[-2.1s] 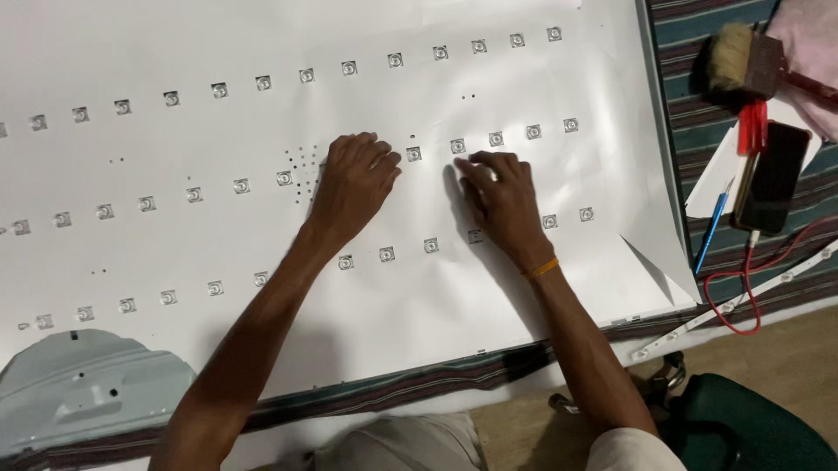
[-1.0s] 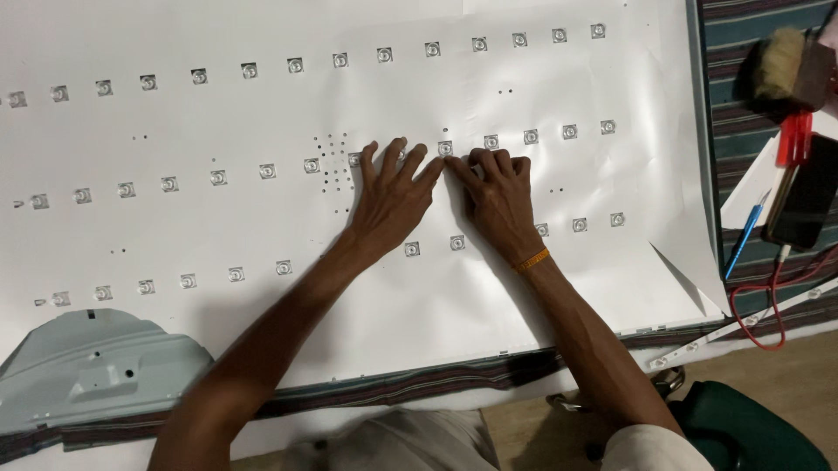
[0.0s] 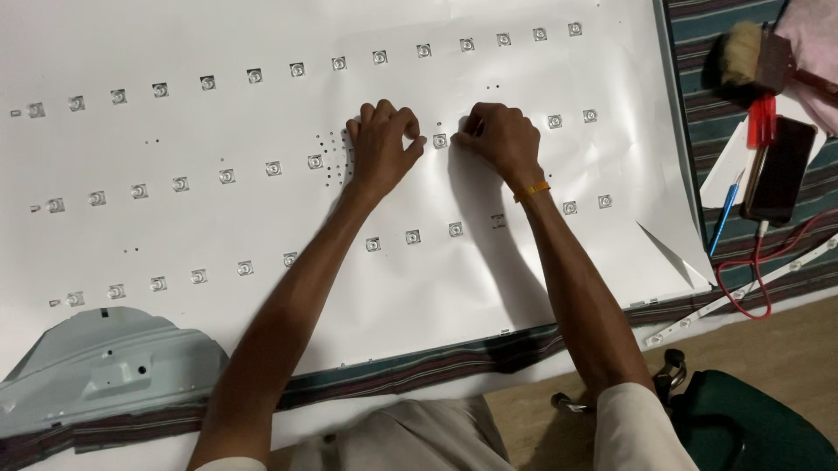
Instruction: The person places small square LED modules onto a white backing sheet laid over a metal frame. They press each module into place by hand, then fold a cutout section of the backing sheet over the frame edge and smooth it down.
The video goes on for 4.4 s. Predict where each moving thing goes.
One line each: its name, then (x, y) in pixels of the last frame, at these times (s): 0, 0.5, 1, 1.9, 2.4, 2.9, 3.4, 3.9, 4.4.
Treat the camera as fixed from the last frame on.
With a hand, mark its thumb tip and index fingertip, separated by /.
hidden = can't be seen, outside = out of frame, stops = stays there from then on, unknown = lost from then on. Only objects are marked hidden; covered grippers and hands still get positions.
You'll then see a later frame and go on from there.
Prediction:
white backing sheet: (351, 157) (354, 157) (356, 157) (366, 164) (364, 168) (353, 162) (323, 171) (330, 170) (333, 169)
left hand: (421, 142)/(412, 137) (430, 145)/(414, 141) (428, 95)/(422, 60) (432, 96)/(431, 71) (433, 99)/(434, 73) (420, 90)/(420, 69) (413, 86)/(416, 64) (411, 77)/(422, 60) (390, 73)/(369, 50)
right hand: (458, 139)/(471, 135) (452, 143)/(471, 142) (441, 91)/(434, 59) (453, 83)/(444, 71) (444, 79)/(442, 74) (447, 88)/(438, 73) (435, 64)/(451, 61) (441, 58)/(456, 57) (436, 55)/(445, 52)

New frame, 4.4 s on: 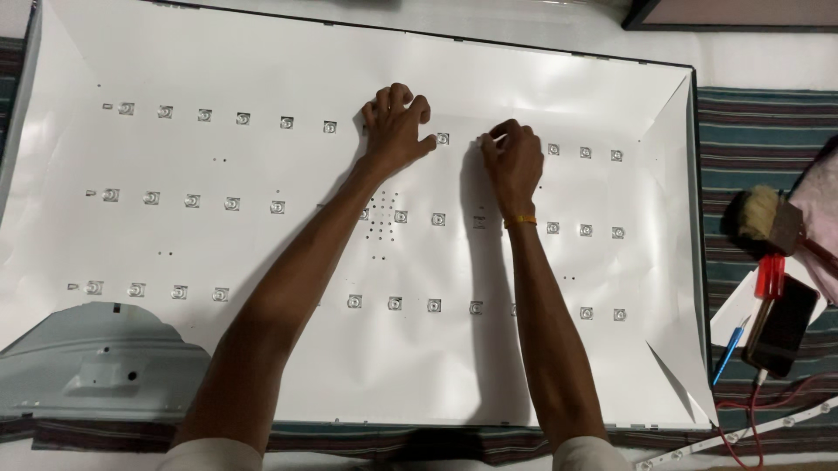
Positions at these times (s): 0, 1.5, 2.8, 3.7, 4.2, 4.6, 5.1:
left hand: (438, 142)/(427, 119) (433, 163)/(443, 150) (423, 172)/(443, 147) (420, 170)/(432, 144) (414, 163)/(435, 144) (429, 164)/(449, 141) (379, 164)/(381, 136)
right hand: (483, 138)/(491, 137) (459, 167)/(448, 155) (467, 169)/(460, 167) (463, 171)/(460, 163) (468, 170)/(460, 161) (468, 168)/(460, 163) (458, 164)/(450, 152)

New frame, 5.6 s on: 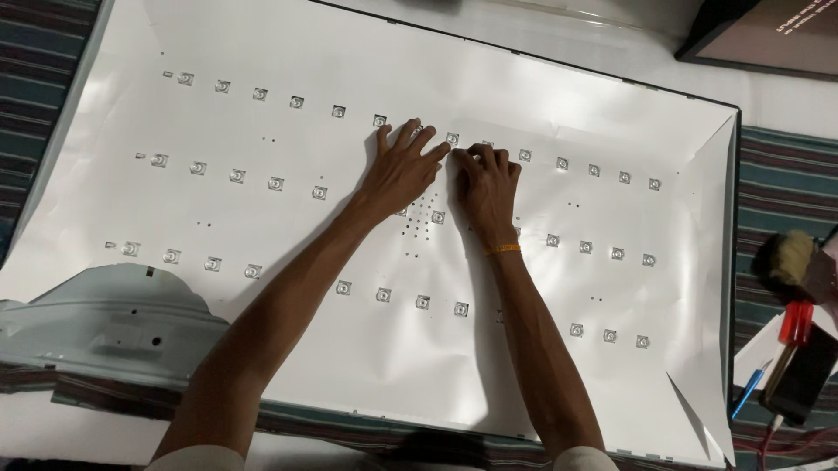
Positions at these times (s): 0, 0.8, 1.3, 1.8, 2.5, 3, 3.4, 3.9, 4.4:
left hand: (436, 170)/(445, 146) (433, 170)/(447, 147) (435, 170)/(447, 150) (435, 172)/(447, 151) (430, 174)/(449, 152) (440, 180)/(451, 151) (440, 170)/(452, 144) (435, 167)/(458, 143) (413, 157)/(448, 139)
right hand: (464, 171)/(455, 153) (471, 172)/(458, 151) (469, 164)/(458, 149) (473, 168)/(459, 151) (488, 162)/(480, 145) (487, 165)/(478, 148) (486, 163)/(481, 147) stops

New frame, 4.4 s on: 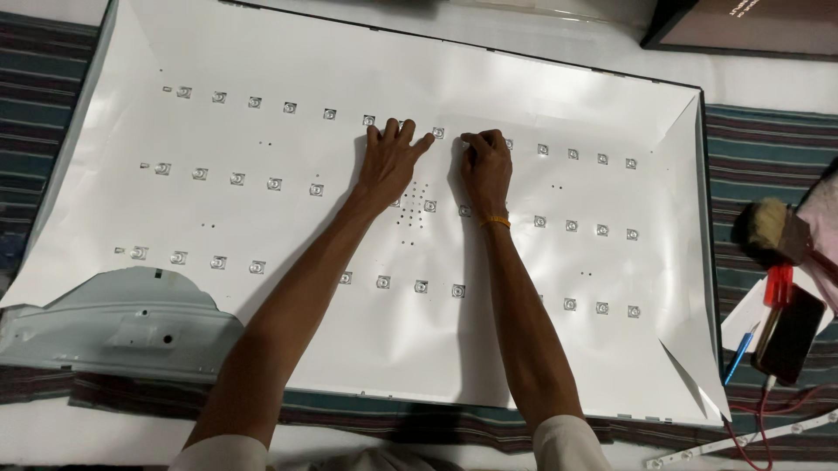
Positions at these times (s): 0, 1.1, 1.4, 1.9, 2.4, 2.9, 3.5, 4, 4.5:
left hand: (402, 153)/(434, 133) (398, 158)/(402, 136) (394, 161)/(403, 139) (394, 164)/(403, 139) (395, 165)/(402, 140) (389, 153)/(405, 133) (386, 157)/(405, 136) stops
right hand: (469, 150)/(464, 137) (462, 145)/(458, 143) (466, 148)/(458, 141) (465, 148)/(459, 141) (461, 147)/(457, 145) (462, 150)/(456, 146) (415, 140)/(445, 81) (412, 136)/(451, 78) (408, 133)/(454, 75)

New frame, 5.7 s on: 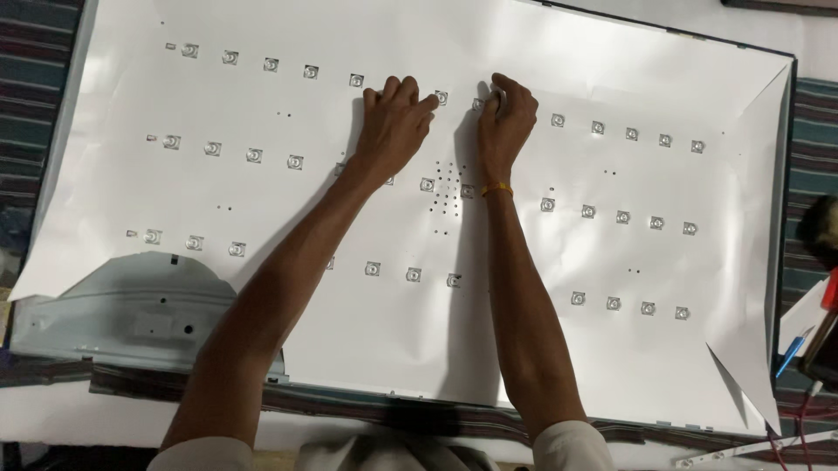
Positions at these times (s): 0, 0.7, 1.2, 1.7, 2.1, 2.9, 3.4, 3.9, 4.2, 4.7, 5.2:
white backing sheet: (427, 184) (422, 186) (422, 184) (427, 183) (429, 184) (421, 187) (402, 181) (401, 180) (415, 183) (422, 183) (426, 184)
left hand: (423, 116)/(433, 98) (445, 101)/(449, 91) (446, 89)/(455, 80) (374, 120)/(390, 98) (379, 119)/(392, 97) (367, 128)/(384, 106) (352, 125)/(370, 99) (363, 121)/(370, 100) (376, 123)/(382, 99) (377, 125)/(397, 100) (377, 129)/(397, 101)
right hand: (497, 96)/(495, 74) (492, 100)/(487, 87) (492, 98)/(489, 85) (415, 117)/(408, 93) (417, 121)/(406, 103) (401, 116)/(400, 105) (389, 116)/(383, 97) (389, 110)/(387, 88) (395, 113)/(391, 103) (411, 95)/(425, 91) (409, 94)/(431, 84)

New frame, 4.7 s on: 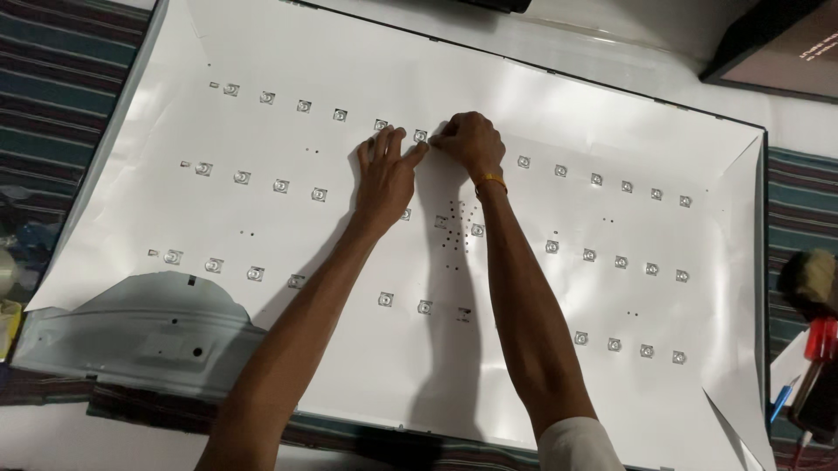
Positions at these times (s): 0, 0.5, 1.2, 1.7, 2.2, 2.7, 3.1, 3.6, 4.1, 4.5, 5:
left hand: (402, 168)/(423, 146) (402, 171)/(422, 147) (405, 172)/(423, 147) (411, 167)/(423, 146) (384, 157)/(382, 138) (372, 153)/(378, 134) (370, 153)/(377, 135) (366, 148)/(379, 132) (378, 128)/(376, 123) (380, 130)/(374, 119) (386, 127)/(372, 116)
right hand: (434, 142)/(447, 139) (432, 141)/(453, 133) (435, 130)/(447, 142) (433, 134)/(442, 143) (438, 129)/(442, 137) (398, 154)/(387, 135) (402, 154)/(390, 138) (410, 155)/(390, 138) (406, 133)/(408, 128) (400, 135)/(416, 137) (402, 131)/(414, 139)

